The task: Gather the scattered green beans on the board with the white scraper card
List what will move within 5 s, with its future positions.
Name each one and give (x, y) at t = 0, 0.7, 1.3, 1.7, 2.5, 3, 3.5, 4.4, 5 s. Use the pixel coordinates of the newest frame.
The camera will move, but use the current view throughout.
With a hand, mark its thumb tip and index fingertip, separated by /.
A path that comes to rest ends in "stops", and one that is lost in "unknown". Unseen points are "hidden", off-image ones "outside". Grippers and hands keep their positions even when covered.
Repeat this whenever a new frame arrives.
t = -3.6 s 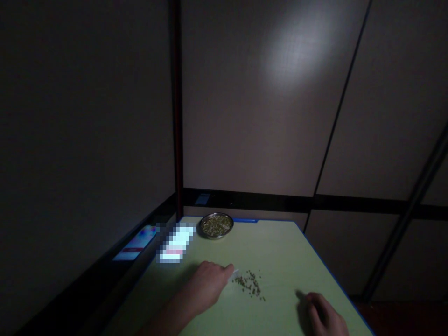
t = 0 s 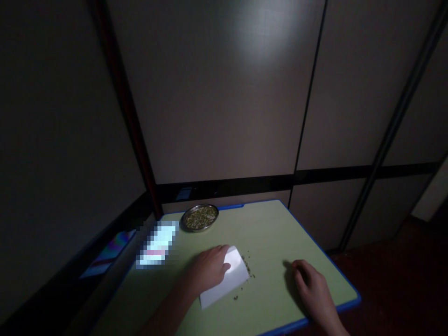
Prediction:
white scraper card: (226, 279) (234, 291) (237, 296) (235, 298) (239, 296) (242, 299) (244, 313) (247, 313) (243, 304)
scattered green beans: (247, 268) (246, 265) (244, 264) (244, 260) (243, 260) (243, 260) (239, 265) stops
left hand: (227, 266)/(230, 252) (236, 279)/(242, 261) (239, 285)/(246, 265) (236, 284)/(242, 266) (239, 288)/(246, 271) (242, 291)/(249, 274) (247, 302)/(252, 283) (246, 304)/(255, 283) (237, 291)/(247, 272)

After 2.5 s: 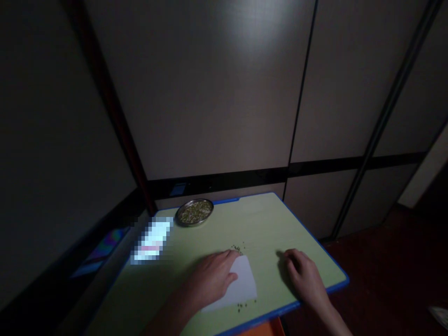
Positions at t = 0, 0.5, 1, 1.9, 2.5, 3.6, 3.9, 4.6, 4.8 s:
white scraper card: (234, 285) (237, 288) (240, 300) (241, 300) (238, 292) (231, 284) (266, 238) (258, 234) (254, 235)
left hand: (234, 277)/(241, 262) (237, 280)/(244, 264) (242, 290)/(247, 272) (241, 292)/(249, 272) (232, 280)/(241, 263) (224, 266)/(226, 275) (187, 251)/(188, 258) (184, 259)/(183, 264) (183, 259)/(184, 265)
right hand: (289, 261)/(284, 258) (288, 263)/(283, 259) (289, 263)/(284, 260) (289, 263)/(284, 261) (289, 263)/(284, 261) (233, 272)/(233, 272) (269, 228)/(270, 232) (255, 218)/(263, 221) (252, 220)/(260, 224)

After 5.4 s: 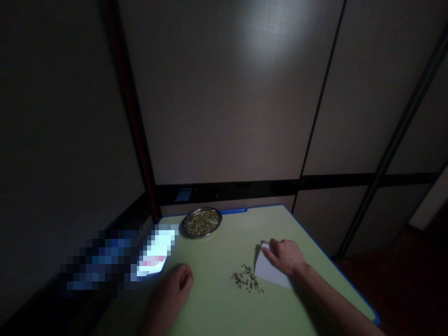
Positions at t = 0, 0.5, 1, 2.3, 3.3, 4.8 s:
white scraper card: (271, 267) (278, 279) (281, 290) (283, 320) (285, 305) (263, 335)
right hand: (265, 248)/(274, 252) (271, 258)/(280, 262) (274, 264)/(284, 268) (279, 291)/(292, 297) (279, 278)/(291, 283) (246, 315)/(261, 302)

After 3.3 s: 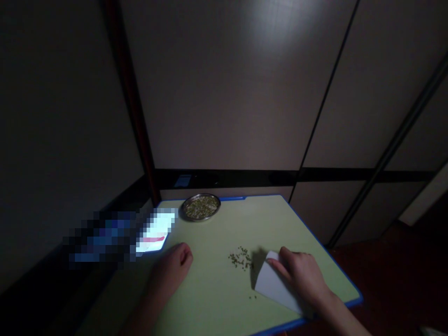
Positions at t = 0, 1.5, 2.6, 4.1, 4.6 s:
white scraper card: (277, 283) (255, 306) (244, 239) (254, 244) (267, 234)
right hand: (272, 259)/(283, 265) (240, 290)/(255, 280) (249, 228)/(252, 230) (256, 226)/(259, 228) (270, 215)/(273, 219)

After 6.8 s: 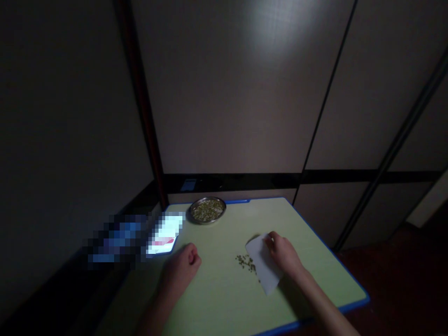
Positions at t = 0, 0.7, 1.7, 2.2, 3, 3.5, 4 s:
white scraper card: (264, 262) (255, 235) (254, 237) (258, 260) (271, 265) (269, 271) (274, 274)
scattered green beans: (246, 263) (231, 267) stops
left hand: (194, 258)/(194, 260) (194, 257)/(193, 260) (190, 250)/(189, 254) (191, 249)/(190, 253) stops
right hand: (268, 241)/(268, 241) (260, 215)/(260, 217) (249, 221)/(254, 225) (252, 240)/(258, 243) (267, 242)/(274, 248) (263, 248)/(271, 253) (270, 251)/(278, 256)

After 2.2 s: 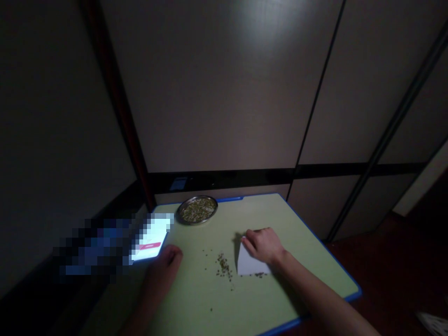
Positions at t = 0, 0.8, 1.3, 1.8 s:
white scraper card: (251, 259) (264, 265) (263, 271) (268, 274)
right hand: (244, 240)/(251, 242) (260, 241)/(267, 247) (256, 248)/(264, 252) (263, 250)/(272, 255)

